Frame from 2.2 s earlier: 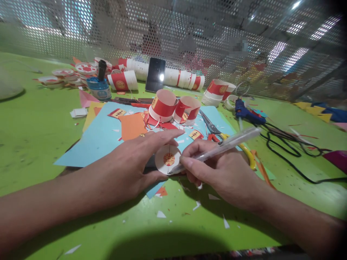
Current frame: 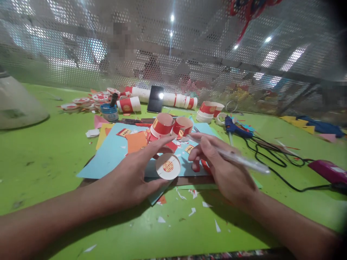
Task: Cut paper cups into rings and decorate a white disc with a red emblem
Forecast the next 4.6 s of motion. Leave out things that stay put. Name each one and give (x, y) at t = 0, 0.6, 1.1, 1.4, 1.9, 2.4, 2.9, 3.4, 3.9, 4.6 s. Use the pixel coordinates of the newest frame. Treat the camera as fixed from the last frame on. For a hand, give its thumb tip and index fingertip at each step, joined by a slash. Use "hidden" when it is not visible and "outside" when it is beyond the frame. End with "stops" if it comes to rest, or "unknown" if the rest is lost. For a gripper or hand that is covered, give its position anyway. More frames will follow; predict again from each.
white paper disc with red emblem: (168, 166) (167, 167) (165, 170) stops
translucent silver pen: (230, 155) (216, 166) (211, 165) (203, 162) (204, 163) (205, 163) (205, 163) stops
left hand: (167, 176)/(174, 139) (170, 176)/(174, 142) (167, 184)/(174, 151) (168, 187)/(173, 152) (168, 187)/(172, 151) (168, 187)/(173, 152) (168, 186)/(173, 152) (168, 186)/(172, 157) (168, 185)/(173, 155) (169, 184)/(173, 152)
right hand: (201, 142)/(188, 140) (184, 163)/(179, 173) (177, 172)/(178, 173) (175, 169)/(177, 174) (175, 172)/(176, 177) (175, 174)/(176, 178) (175, 173)/(175, 177) (175, 173)/(176, 177) (175, 175)/(176, 180) (174, 175)/(175, 180)

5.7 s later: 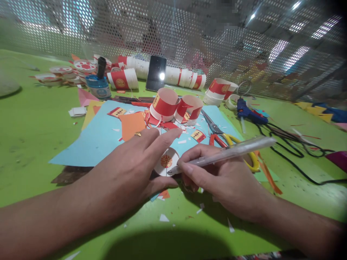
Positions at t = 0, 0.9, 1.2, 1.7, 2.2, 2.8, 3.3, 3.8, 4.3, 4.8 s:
white paper disc with red emblem: (166, 162) (167, 162) (168, 162) (178, 167) (179, 161) (175, 157) (170, 158) stops
translucent silver pen: (222, 156) (221, 156) (246, 145) (238, 157) (239, 150) (240, 159) (274, 152) (234, 162) (232, 159) (231, 160)
left hand: (172, 178)/(180, 137) (172, 178)/(181, 136) (169, 177)/(180, 136) (176, 181)/(195, 132) (175, 175)/(189, 128) (170, 168)/(182, 121) (172, 168)/(182, 132) (171, 169)/(179, 143) (174, 171)/(176, 151) (174, 172)/(176, 149)
right hand: (180, 169)/(181, 174) (180, 168)/(182, 175) (198, 144)/(190, 149) (187, 151)/(186, 142) (193, 155)/(191, 143) (192, 148)/(189, 142) (213, 144)/(198, 155) (185, 163)/(188, 170) (187, 163)/(191, 172) (187, 162)/(189, 169)

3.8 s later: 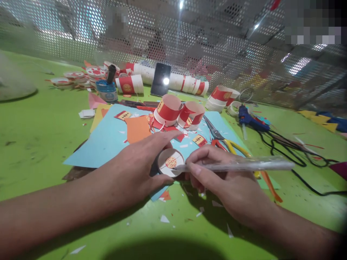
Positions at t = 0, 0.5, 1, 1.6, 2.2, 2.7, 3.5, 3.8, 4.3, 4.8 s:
translucent silver pen: (233, 167) (231, 164) (230, 165) (230, 166) (231, 170) (233, 179) (241, 165) (236, 165) stops
left hand: (173, 172)/(181, 147) (176, 174)/(178, 155) (176, 175)/(178, 153) (178, 174)/(180, 147) (175, 174)/(179, 145) (170, 174)/(178, 145) (174, 173)/(180, 147) (175, 173)/(180, 149) (175, 174)/(180, 152) (178, 175)/(178, 154)
right hand: (187, 166)/(189, 173) (188, 167)/(192, 175) (188, 165)/(190, 172) (186, 167)/(187, 173) (185, 168)/(186, 174) (186, 175)/(185, 179) (192, 161)/(195, 169) (190, 162)/(192, 169) (189, 161)/(191, 168) (191, 163)/(193, 171)

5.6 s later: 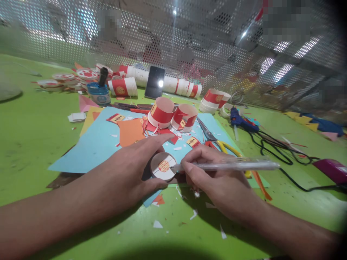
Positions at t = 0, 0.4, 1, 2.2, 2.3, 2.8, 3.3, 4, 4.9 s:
translucent silver pen: (225, 167) (224, 167) (223, 167) (223, 165) (223, 166) (241, 162) (231, 163) (226, 170) (221, 171)
right hand: (183, 165)/(185, 173) (183, 165)/(186, 174) (183, 164)/(186, 174) (182, 165)/(185, 173) (182, 164)/(186, 173) (191, 157)/(193, 166) (187, 163)/(191, 173) (182, 168)/(182, 175) (179, 170)/(178, 176)

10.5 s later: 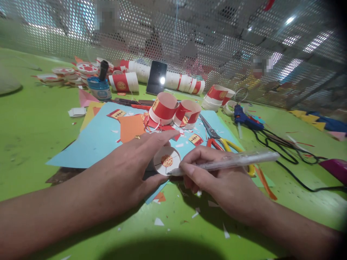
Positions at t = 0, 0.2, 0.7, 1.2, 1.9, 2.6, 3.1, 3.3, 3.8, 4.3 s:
white paper disc with red emblem: (167, 161) (167, 162) (167, 161) (167, 161) (171, 165) (175, 160) (180, 169) (175, 164) (170, 160) (164, 160)
translucent silver pen: (224, 163) (225, 163) (223, 165) (220, 163) (245, 160) (238, 162) (242, 157) (240, 158) (243, 172) (253, 153)
left hand: (166, 173)/(177, 143) (167, 172)/(178, 141) (166, 172)/(178, 139) (170, 172)/(178, 141) (169, 177)/(179, 135) (175, 177)/(182, 134) (176, 187)/(189, 139) (176, 181)/(186, 141) (175, 173)/(178, 129) (165, 171)/(174, 127)
right hand: (182, 168)/(184, 176) (182, 166)/(185, 174) (180, 168)/(181, 176) (180, 169)/(181, 176) (200, 136)/(192, 137) (184, 165)/(191, 156) (191, 154)/(195, 153) (189, 158)/(193, 153) (180, 165)/(189, 162) (203, 145)/(188, 154)

